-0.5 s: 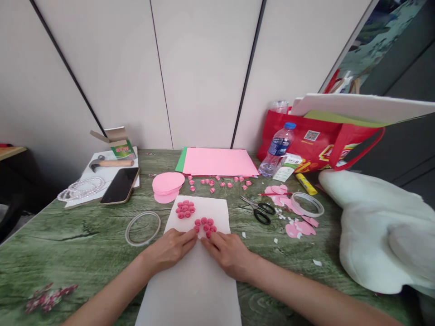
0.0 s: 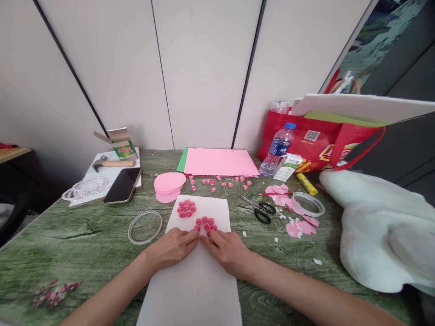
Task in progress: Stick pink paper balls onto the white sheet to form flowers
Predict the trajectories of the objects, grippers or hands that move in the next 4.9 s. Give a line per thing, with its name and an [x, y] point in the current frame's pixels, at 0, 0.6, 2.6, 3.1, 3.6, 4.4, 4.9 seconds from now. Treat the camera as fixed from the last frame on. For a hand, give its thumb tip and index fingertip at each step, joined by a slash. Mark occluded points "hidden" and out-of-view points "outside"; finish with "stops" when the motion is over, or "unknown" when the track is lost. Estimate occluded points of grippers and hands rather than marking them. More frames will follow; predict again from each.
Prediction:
pink paper ball: [249, 183] [249, 183] [249, 183] [249, 183] [249, 183] [249, 183] [240, 179]
left hand: [191, 243]/[195, 240] [187, 243]/[191, 242] [193, 245]/[200, 245] [195, 232]/[197, 232] [267, 237]/[268, 240] [194, 216]/[203, 213] [163, 210]/[172, 205]
right hand: [209, 247]/[202, 237] [208, 246]/[199, 235] outside unknown

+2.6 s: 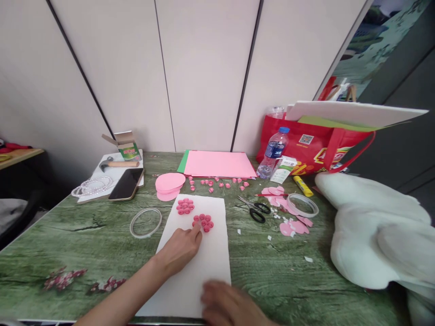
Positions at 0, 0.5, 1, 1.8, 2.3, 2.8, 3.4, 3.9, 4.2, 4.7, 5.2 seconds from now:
pink paper ball: [246, 184] [246, 184] [246, 184] [246, 184] [237, 179] [187, 188] [182, 188] [222, 168] [230, 181] [234, 181] [239, 181]
pink paper ball: [217, 179] [217, 179] [217, 179] [217, 179] [217, 179] [217, 179] [217, 179] [217, 179] [217, 179] [215, 178] [197, 192]
left hand: [190, 239]/[197, 240] [192, 227]/[194, 227] [259, 234]/[260, 236] [191, 211]/[199, 209] [163, 206]/[171, 201] [189, 193]/[193, 190] [184, 196]/[188, 194] [182, 193]/[183, 192] [177, 194]/[179, 193] [176, 197]/[180, 194] [183, 201]/[185, 192]

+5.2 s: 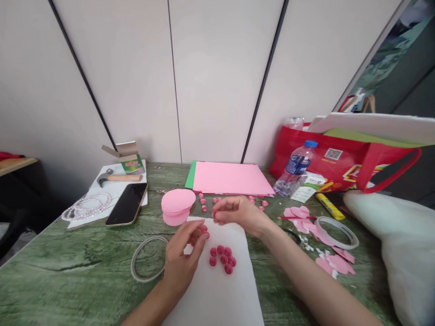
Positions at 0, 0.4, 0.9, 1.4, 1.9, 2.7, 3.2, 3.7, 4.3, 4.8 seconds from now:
pink paper ball: [216, 217] [209, 226] [207, 227] [208, 234] [223, 270] [225, 272] [224, 270] [225, 271] [224, 267] [223, 264]
left hand: [203, 234]/[205, 222] [206, 231]/[207, 224] [207, 231]/[208, 227] [211, 230]/[208, 233] [208, 236]/[211, 235] [205, 246]/[211, 240] [207, 246]/[211, 245] [211, 248]/[213, 248] [209, 245]/[210, 256] [207, 251]/[211, 260]
right hand: [216, 216]/[214, 212] [213, 225]/[208, 224] [210, 231]/[207, 229] [207, 236]/[205, 237] [225, 275]/[221, 274] [229, 276]/[225, 279] [229, 275]/[226, 278] [228, 272]/[226, 275] [225, 265]/[223, 269] [228, 269]/[224, 265]

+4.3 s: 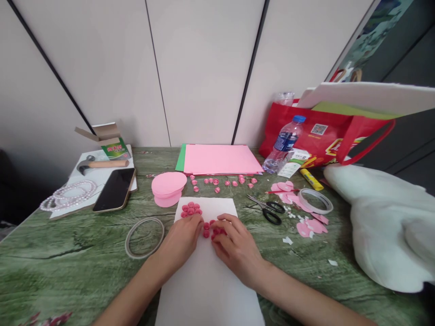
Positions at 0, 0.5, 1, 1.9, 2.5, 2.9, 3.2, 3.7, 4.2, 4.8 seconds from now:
left hand: [200, 222]/[201, 232] [198, 228]/[202, 235] [203, 234]/[208, 240] [204, 236]/[210, 241] [207, 235]/[212, 238] [203, 232]/[211, 232] [206, 236]/[212, 235] [206, 236]/[213, 232] [206, 233]/[212, 227] [203, 226]/[209, 224]
right hand: [215, 237]/[214, 241] [218, 240]/[214, 237] [222, 240]/[219, 240] [221, 241]/[218, 239] [220, 240]/[217, 241] [221, 238]/[219, 239] [221, 242]/[217, 238] [219, 240]/[214, 239] [222, 242]/[215, 229] [219, 217]/[211, 215]

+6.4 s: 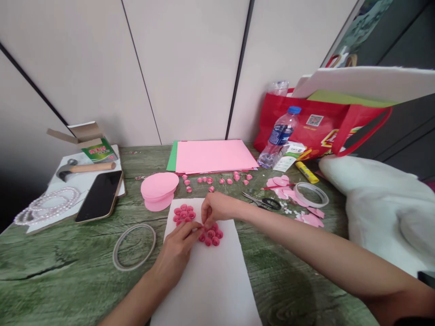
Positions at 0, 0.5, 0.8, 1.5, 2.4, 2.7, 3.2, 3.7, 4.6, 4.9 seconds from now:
right hand: [207, 229]/[204, 226] [213, 227]/[210, 223] [212, 229]/[211, 224] [223, 241]/[221, 238] [223, 236]/[217, 235] [224, 239]/[217, 239] [230, 242]/[219, 237] [227, 240]/[216, 239] [216, 244]/[215, 226] [218, 244]/[214, 227]

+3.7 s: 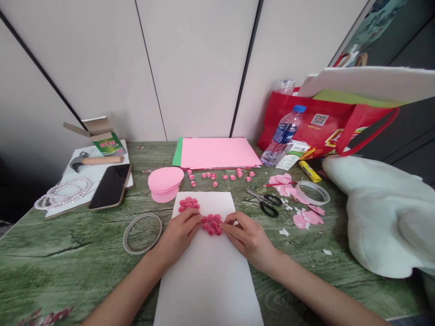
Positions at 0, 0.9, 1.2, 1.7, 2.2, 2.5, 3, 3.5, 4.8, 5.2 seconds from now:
thin white tape roll: [143, 234] [143, 234] [143, 234] [143, 234] [143, 234] [143, 234] [142, 232] [147, 232] [180, 250] [191, 269]
black-handled scissors: [264, 202] [264, 202] [264, 202] [264, 202] [264, 202] [264, 202] [263, 202] [267, 204] [241, 252] [232, 258]
left hand: [200, 221]/[206, 218] [203, 220]/[210, 222] [202, 220]/[209, 219] [204, 231]/[212, 225] [205, 233]/[213, 227] [197, 224]/[203, 217] [160, 242]/[161, 229] [155, 242]/[158, 217] [186, 275]/[179, 230] [202, 290]/[199, 248]
right hand: [228, 229]/[218, 229] [218, 233]/[217, 217] [220, 233]/[217, 218] [214, 244]/[206, 219] [214, 242]/[205, 220] [237, 233]/[225, 218] [273, 210]/[267, 206] [284, 207]/[272, 197] [243, 267]/[229, 246] [235, 272]/[215, 241]

